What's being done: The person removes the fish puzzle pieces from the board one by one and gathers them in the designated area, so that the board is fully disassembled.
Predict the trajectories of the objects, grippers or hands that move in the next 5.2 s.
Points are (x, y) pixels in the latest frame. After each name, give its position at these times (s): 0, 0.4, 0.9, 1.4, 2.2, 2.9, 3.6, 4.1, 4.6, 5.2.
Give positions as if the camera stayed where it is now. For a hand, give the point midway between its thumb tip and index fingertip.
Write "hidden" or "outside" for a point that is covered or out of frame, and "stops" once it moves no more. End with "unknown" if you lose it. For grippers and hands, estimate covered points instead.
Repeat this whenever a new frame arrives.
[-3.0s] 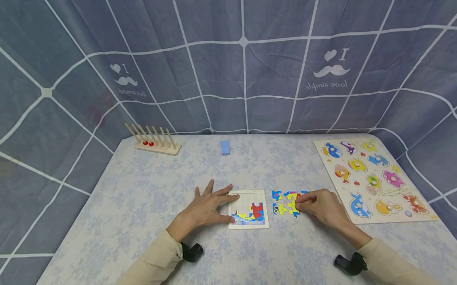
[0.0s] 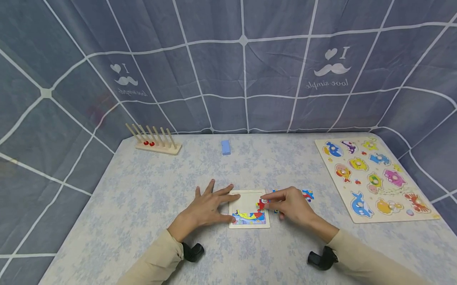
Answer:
red jigsaw piece with blue edge: (262, 204) (288, 204) (310, 207) stops
right hand: (261, 204) (288, 201) (309, 206) (308, 207) (309, 206) (261, 206) (240, 214) (241, 215) (235, 226) (237, 210)

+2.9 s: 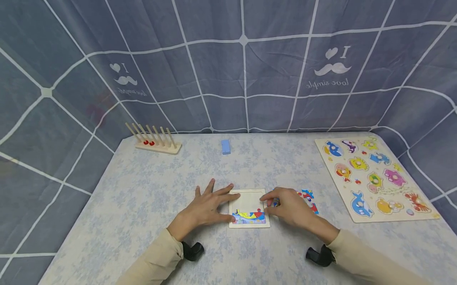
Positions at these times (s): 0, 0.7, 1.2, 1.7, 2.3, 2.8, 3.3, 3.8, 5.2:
light blue jigsaw corner piece with pink spot: (237, 218) (237, 218) (238, 218) (240, 221) (239, 214) (267, 216) (283, 222) (281, 226) hidden
right hand: (261, 206) (240, 214) (241, 214) (235, 225) (237, 210) (265, 210) (280, 216) (277, 220) (251, 220)

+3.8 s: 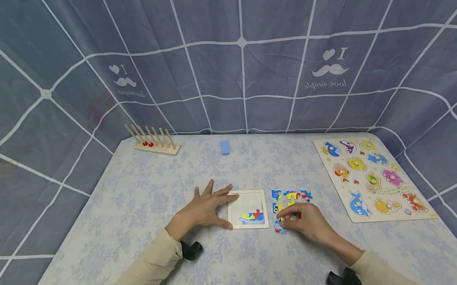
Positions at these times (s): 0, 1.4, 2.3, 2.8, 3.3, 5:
yellow and blue jigsaw edge piece: (248, 219) (248, 219) (246, 226) (246, 218) (261, 211) (296, 227)
right hand: (276, 221) (250, 221) (249, 229) (246, 220) (260, 210) (295, 226)

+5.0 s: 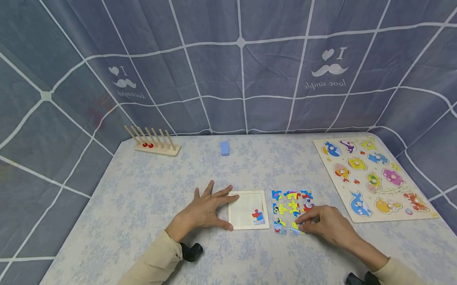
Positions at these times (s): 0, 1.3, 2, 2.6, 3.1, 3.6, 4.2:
red and blue jigsaw corner piece: (258, 218) (258, 218) (259, 218) (259, 215) (292, 214) (316, 225) (316, 225)
right hand: (296, 226) (257, 217) (257, 219) (256, 214) (287, 213) (312, 222) (311, 223)

